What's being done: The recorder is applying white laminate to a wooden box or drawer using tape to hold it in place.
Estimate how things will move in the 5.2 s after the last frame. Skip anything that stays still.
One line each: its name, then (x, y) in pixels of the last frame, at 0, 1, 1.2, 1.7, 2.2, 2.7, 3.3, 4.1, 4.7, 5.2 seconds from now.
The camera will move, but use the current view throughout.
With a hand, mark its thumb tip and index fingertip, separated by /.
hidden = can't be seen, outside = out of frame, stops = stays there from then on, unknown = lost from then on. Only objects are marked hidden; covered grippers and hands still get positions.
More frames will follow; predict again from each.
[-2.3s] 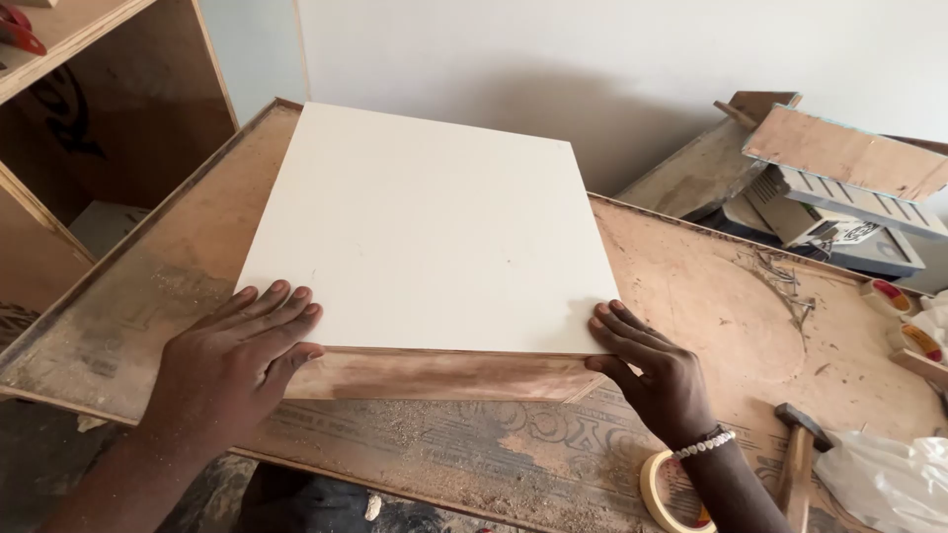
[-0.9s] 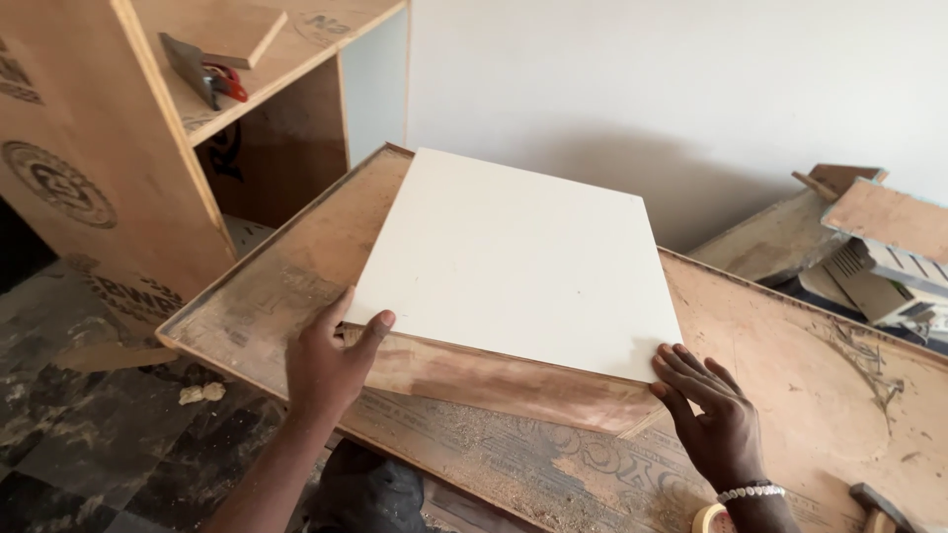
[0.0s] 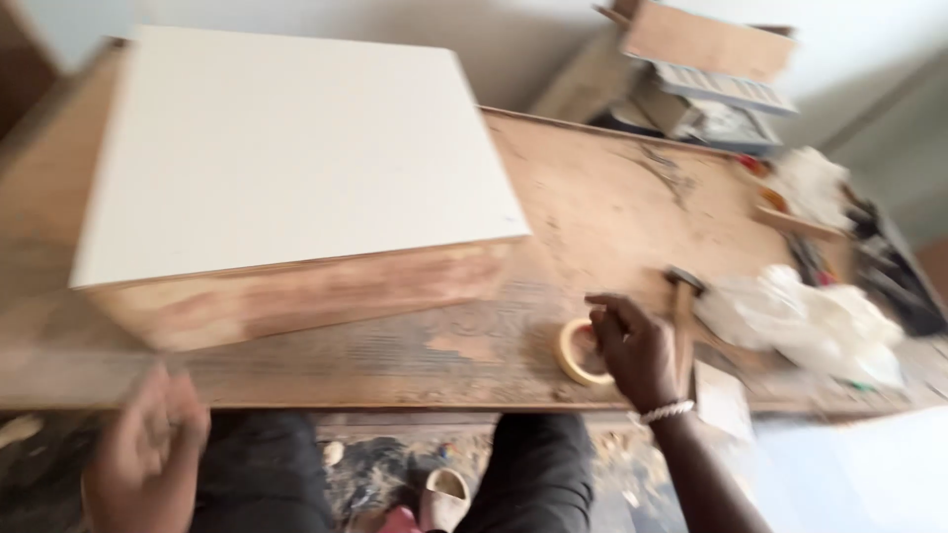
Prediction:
roll of masking tape: (588, 351) (494, 466) (451, 430) (429, 446) (419, 512) (447, 457) (427, 442) (417, 444) (423, 456) (417, 462)
left hand: (201, 405)/(161, 372) (452, 483)/(468, 453) (437, 439)/(443, 414) (395, 420)/(427, 421) (377, 464)/(417, 478) (384, 469)/(416, 479) (384, 460)/(410, 454) (365, 444)/(403, 442) (378, 503)/(403, 456) (396, 515)/(397, 481)
right hand: (598, 317)/(592, 299) (562, 443)/(539, 412) outside/(495, 487) (408, 459)/(451, 379) (470, 420)/(455, 425) (511, 405)/(477, 426) (502, 424)/(465, 397) (459, 452)/(432, 415) (431, 501)/(450, 448) (407, 513)/(437, 442)

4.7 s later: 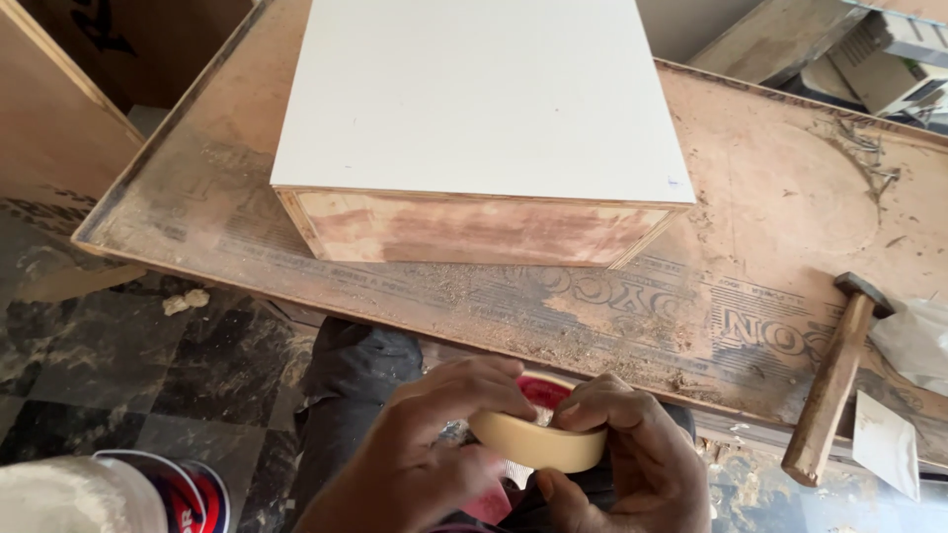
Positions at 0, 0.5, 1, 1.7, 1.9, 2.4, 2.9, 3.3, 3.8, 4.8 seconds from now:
roll of masking tape: (539, 423) (530, 428) (537, 442) (538, 422) (531, 417) (525, 431) (489, 423) (426, 451) (361, 397) (276, 285)
left hand: (493, 461)/(521, 419) (510, 478)/(511, 443) (497, 477)/(517, 441) (485, 449)/(489, 426) (504, 448)/(491, 439) (486, 436)/(460, 435) (447, 420)/(437, 402) (392, 441)/(376, 451) (296, 393)/(301, 384) (299, 160)/(271, 136)
right hand: (544, 472)/(569, 422) (512, 476)/(551, 412) (532, 482)/(561, 409) (532, 464)/(555, 424) (523, 465)/(551, 432) (514, 468)/(551, 438) (478, 466)/(520, 450) (477, 408)/(458, 409) (362, 444)/(402, 393) (299, 226)/(291, 241)

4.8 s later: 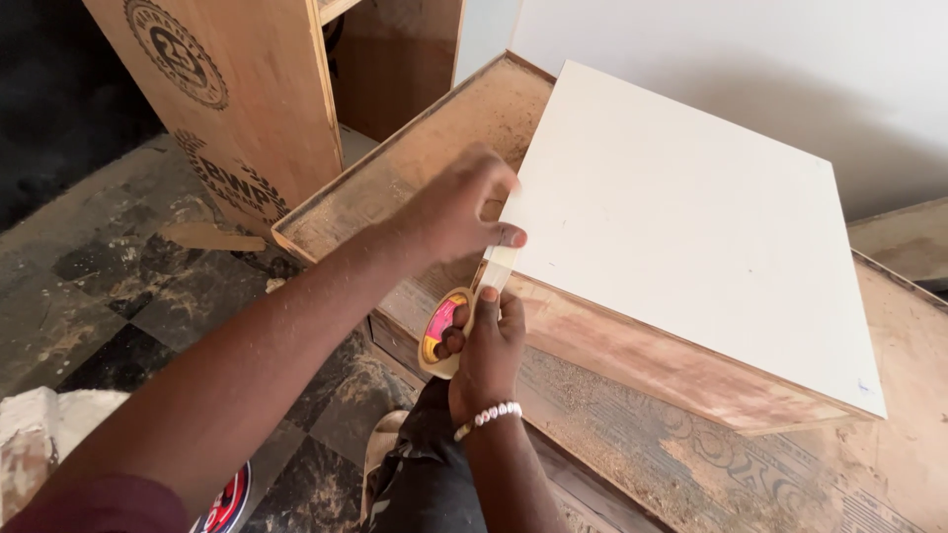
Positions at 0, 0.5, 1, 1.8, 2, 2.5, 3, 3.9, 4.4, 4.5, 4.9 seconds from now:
roll of masking tape: (450, 332) (455, 331) (456, 335) (551, 349) (534, 352) (512, 363) (518, 362) (509, 369) (600, 385) (607, 390) (579, 388)
left hand: (523, 238)/(506, 210) (517, 283)/(506, 252) (506, 290)/(512, 240) (518, 308)/(526, 228) (571, 292)/(527, 266) (591, 275)/(564, 261) (597, 271)/(567, 235) (569, 312)/(598, 253) (625, 320)/(616, 286) (631, 340)/(618, 318) (662, 303)/(640, 287)
right hand: (489, 288)/(476, 297) (495, 283)/(477, 295) (491, 285)/(482, 286) (545, 350)/(566, 308) (535, 355)/(612, 300) (570, 328)/(562, 311) (557, 319)/(546, 327) (530, 329)/(519, 331) (613, 384)/(690, 335) (630, 371)/(687, 326) (630, 355)/(621, 348)

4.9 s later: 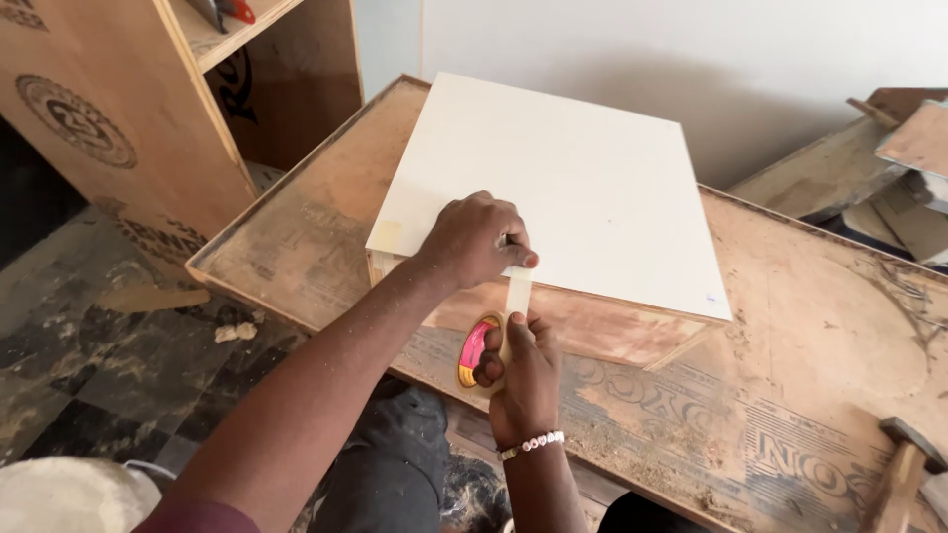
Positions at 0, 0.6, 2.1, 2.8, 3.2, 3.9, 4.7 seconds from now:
roll of masking tape: (481, 354) (480, 347) (539, 354) (531, 357) (553, 358) (605, 360) (589, 368)
left hand: (538, 265)/(520, 255) (525, 299)/(510, 255) (580, 276)/(561, 268) (572, 303)/(568, 271) (564, 305)/(576, 264) (634, 313)/(604, 297) (638, 290)/(616, 272)
right hand: (518, 315)/(513, 312) (509, 300)/(502, 303) (571, 327)/(577, 313) (558, 307)/(544, 315) (549, 314)/(541, 327) (635, 349)/(669, 304) (613, 320)/(594, 333)

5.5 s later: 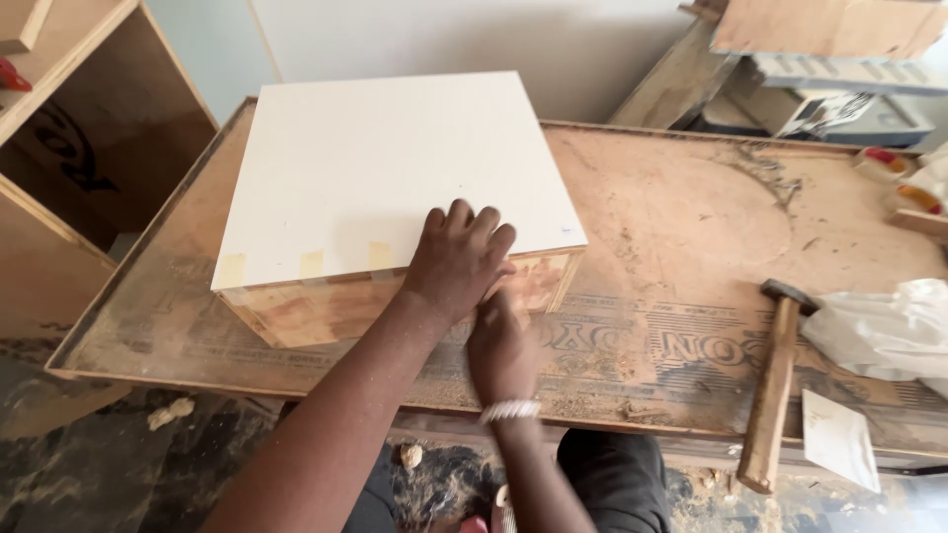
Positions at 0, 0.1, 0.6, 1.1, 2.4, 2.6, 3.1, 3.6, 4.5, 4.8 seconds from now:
roll of masking tape: (516, 326) (520, 326) (541, 324) (549, 298) (559, 336) (553, 342) (569, 312) (527, 310) (534, 337) (538, 339)
left hand: (510, 275)/(492, 237) (504, 275)/(493, 232) (550, 256)/(527, 238) (572, 219)/(545, 219) (585, 258)/(574, 218) (581, 262)/(572, 224) (567, 206)/(556, 213) (540, 222)/(522, 215) (537, 258)/(539, 235) (550, 251)/(550, 220)
right hand: (484, 299)/(485, 307) (465, 343)/(467, 351) (544, 312)/(613, 270) (573, 263)/(578, 250) (572, 273)/(566, 279) (567, 281)/(563, 294) (569, 307)/(628, 242) (544, 268)/(551, 262) (545, 273)/(543, 281) (547, 269)/(548, 279)

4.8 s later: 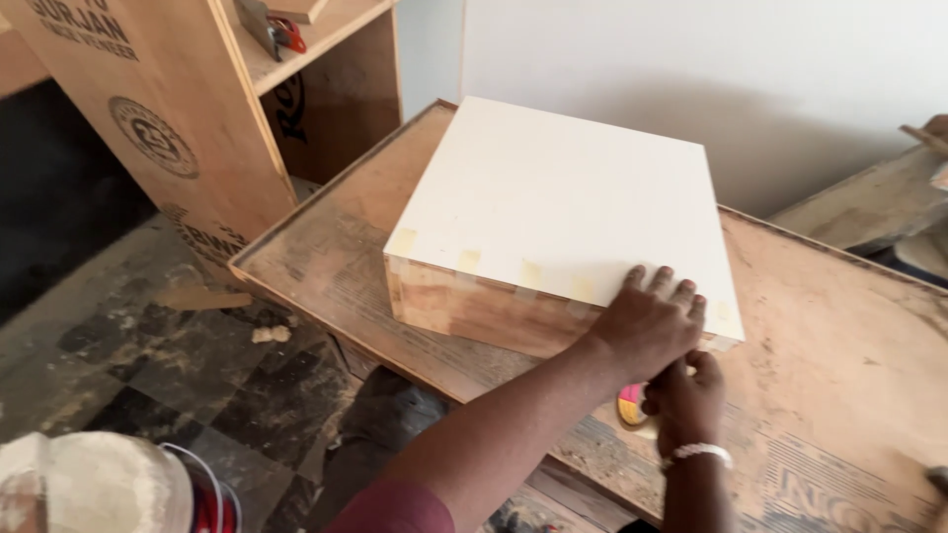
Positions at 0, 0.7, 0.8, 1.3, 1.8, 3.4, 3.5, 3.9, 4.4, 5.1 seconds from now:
wooden box with white laminate top: (566, 237) (566, 237) (566, 237) (562, 258) (574, 259) (572, 222) stops
roll of masking tape: (635, 406) (754, 373) (727, 368) (685, 398) (639, 430) hidden hidden (457, 389) (448, 371) (441, 382)
left hand: (683, 326)/(694, 297) (632, 334)/(617, 237) (550, 299)/(485, 215) (420, 225)/(405, 211) (435, 166)/(431, 164) (439, 255)/(417, 225) (436, 344)/(433, 303) (456, 364)/(455, 361) (491, 269)/(472, 266) (478, 319)/(474, 285)
right hand: (670, 342)/(666, 352) (736, 341)/(817, 331) (733, 309)/(749, 303) (687, 356)/(700, 364) (591, 406)/(647, 392) unknown

